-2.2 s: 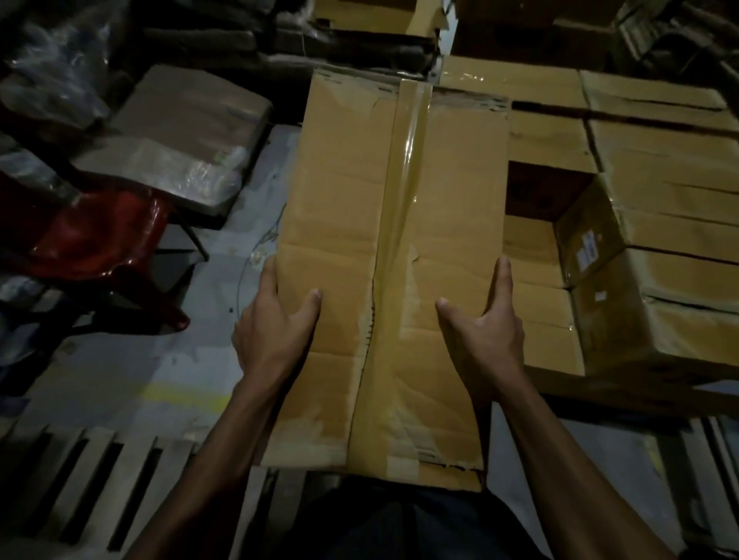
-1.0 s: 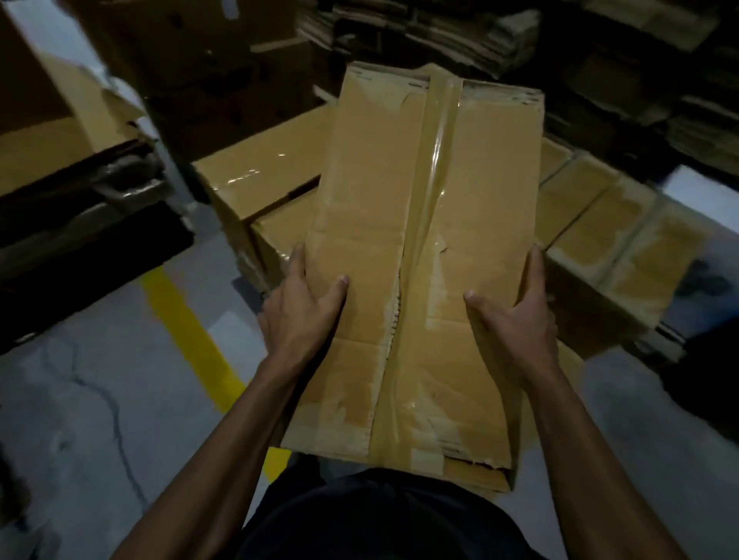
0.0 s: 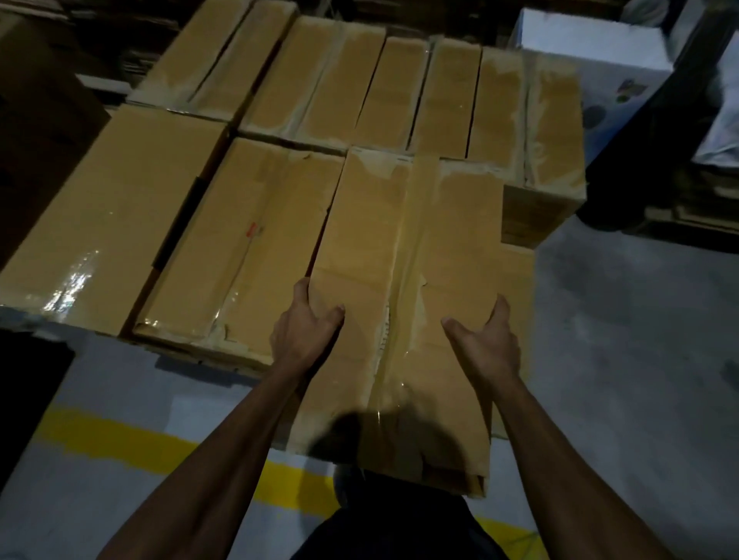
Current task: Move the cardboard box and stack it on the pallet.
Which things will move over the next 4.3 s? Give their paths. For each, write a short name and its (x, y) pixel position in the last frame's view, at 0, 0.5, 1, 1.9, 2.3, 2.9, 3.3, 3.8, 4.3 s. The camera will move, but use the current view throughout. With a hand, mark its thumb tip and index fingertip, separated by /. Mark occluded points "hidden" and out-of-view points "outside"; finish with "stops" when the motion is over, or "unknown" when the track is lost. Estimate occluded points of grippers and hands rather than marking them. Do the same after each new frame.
cardboard box with brown tape: (404, 300) (384, 300) (380, 304) (382, 298) (387, 264) (392, 249) (393, 251) (394, 251) (390, 265)
left hand: (340, 302)/(307, 277) (344, 279)/(307, 256) (343, 271)/(306, 255) (342, 276)/(315, 250) (310, 325)/(307, 285) (281, 369)/(291, 329) (275, 370)/(289, 330) (283, 396)/(289, 361) (363, 466)/(369, 421)
right hand: (449, 315)/(504, 296) (420, 286)/(464, 271) (412, 276)/(453, 267) (404, 280)/(446, 264) (397, 353)/(426, 323) (397, 395)/(416, 357) (405, 395)/(416, 357) (388, 404)/(408, 384) (431, 511)/(452, 498)

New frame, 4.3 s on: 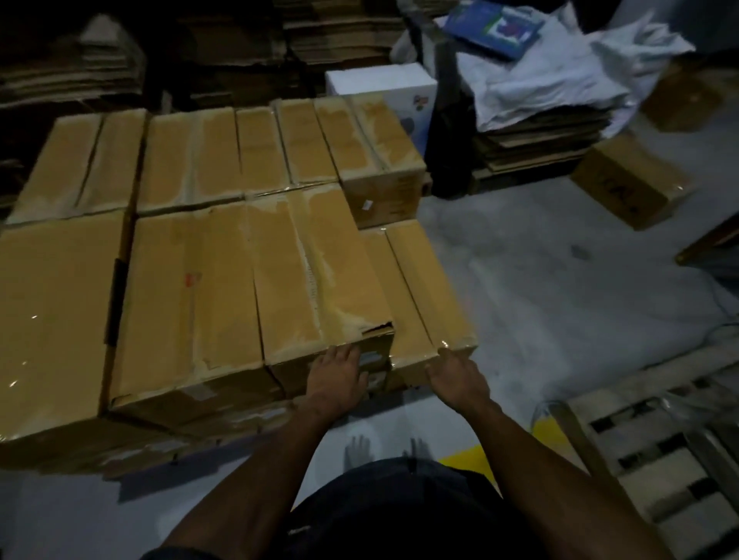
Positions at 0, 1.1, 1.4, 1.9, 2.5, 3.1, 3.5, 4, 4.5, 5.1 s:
left hand: (368, 369)/(357, 343) (608, 260)/(594, 250) (637, 207)/(624, 201) (677, 166)/(661, 162) (701, 125)/(684, 124) (693, 113)/(673, 119) (663, 148)/(648, 157) (637, 170)/(626, 175) (626, 171)/(614, 174) (635, 165)/(616, 164)
right hand: (426, 366)/(437, 358) (664, 273)/(671, 276) (691, 213)/(701, 219) (727, 174)/(730, 179) outside (722, 109)/(720, 108) (677, 137)/(678, 138) (648, 165)/(652, 162) stops

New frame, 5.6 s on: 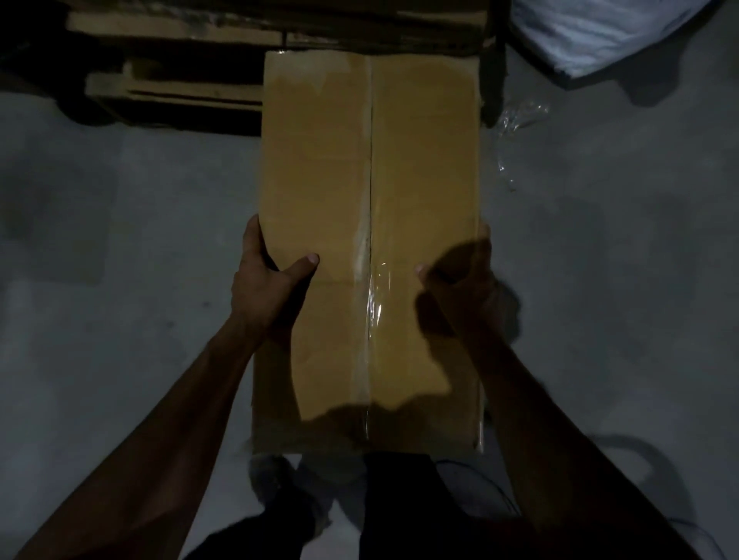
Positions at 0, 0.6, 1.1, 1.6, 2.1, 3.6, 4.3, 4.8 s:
boAt cardboard box with clear tape: (369, 248) outside hidden hidden hidden hidden hidden outside

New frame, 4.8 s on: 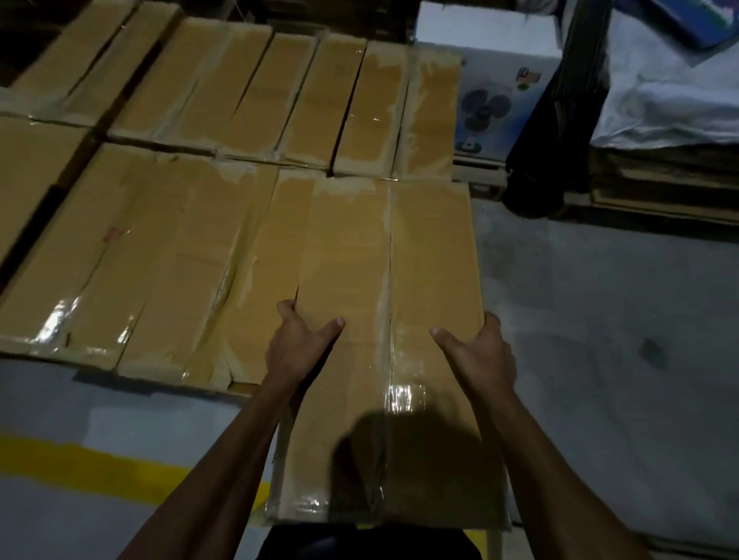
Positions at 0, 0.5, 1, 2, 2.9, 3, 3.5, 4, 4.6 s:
boAt cardboard box with clear tape: (389, 335) (372, 306) (373, 296) (373, 284) (367, 287) stops
left hand: (341, 315)/(292, 301) (326, 289)/(294, 272) (329, 279)/(296, 256) (315, 312)/(298, 278) (291, 398)/(280, 347) (290, 397)/(281, 349) (299, 385)/(286, 359) (375, 321)/(360, 305) (464, 282)/(437, 271)
right hand: (432, 324)/(477, 313) (400, 299)/(444, 296) (397, 286)/(439, 285) (388, 348)/(423, 321) (383, 420)/(410, 364) (383, 420)/(410, 363) (390, 393)/(407, 372) (441, 342)/(445, 323) (518, 275)/(513, 251)

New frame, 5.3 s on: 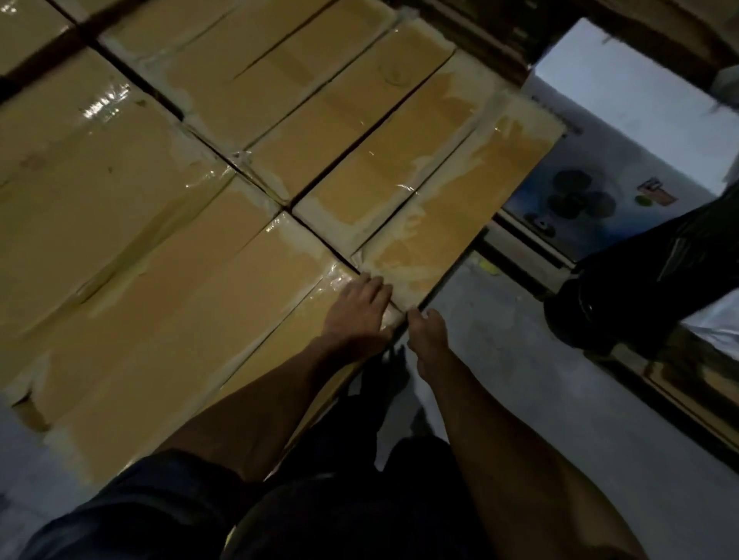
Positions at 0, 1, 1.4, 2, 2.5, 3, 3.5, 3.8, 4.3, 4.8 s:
left hand: (399, 323)/(388, 285) (400, 309)/(377, 305) (403, 317)/(370, 285) (368, 255)/(328, 244) (368, 253)/(322, 261) (381, 250)/(335, 255) (378, 246)/(347, 267) (383, 245)/(357, 271) (378, 246)/(335, 260) (375, 238)/(326, 257)
right hand: (411, 306)/(422, 311) (408, 294)/(413, 305) (408, 284)/(411, 299) (462, 175)/(475, 159) (476, 103)/(502, 74) (470, 104)/(495, 80) (468, 107)/(493, 84) (473, 105)/(496, 80) (466, 107)/(491, 81) (467, 107)/(497, 77)

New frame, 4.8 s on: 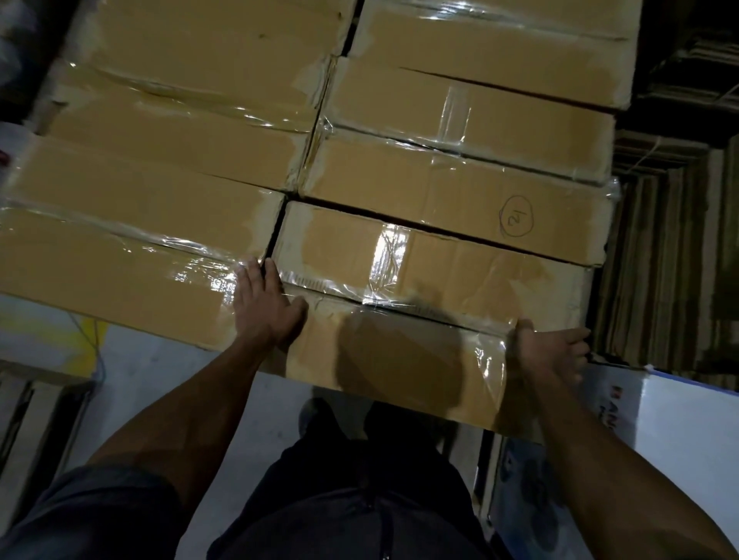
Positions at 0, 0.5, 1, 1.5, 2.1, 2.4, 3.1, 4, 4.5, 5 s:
left hand: (303, 295)/(264, 258) (304, 291)/(265, 256) (324, 199)/(298, 191) (325, 195)/(307, 167) (318, 197)/(313, 164) (320, 194)/(310, 164) (330, 178)/(295, 162) (361, 113)/(340, 70) (365, 51)/(341, 55) (369, 50)/(353, 41)
right hand: (526, 318)/(590, 334) (526, 315)/(594, 331) (570, 233)/(610, 253) (585, 213)/(610, 244) (575, 209)/(610, 232) (569, 213)/(606, 234) (568, 215)/(610, 234) (593, 114)/(636, 116) (602, 83)/(625, 102) (593, 80)/(624, 98)

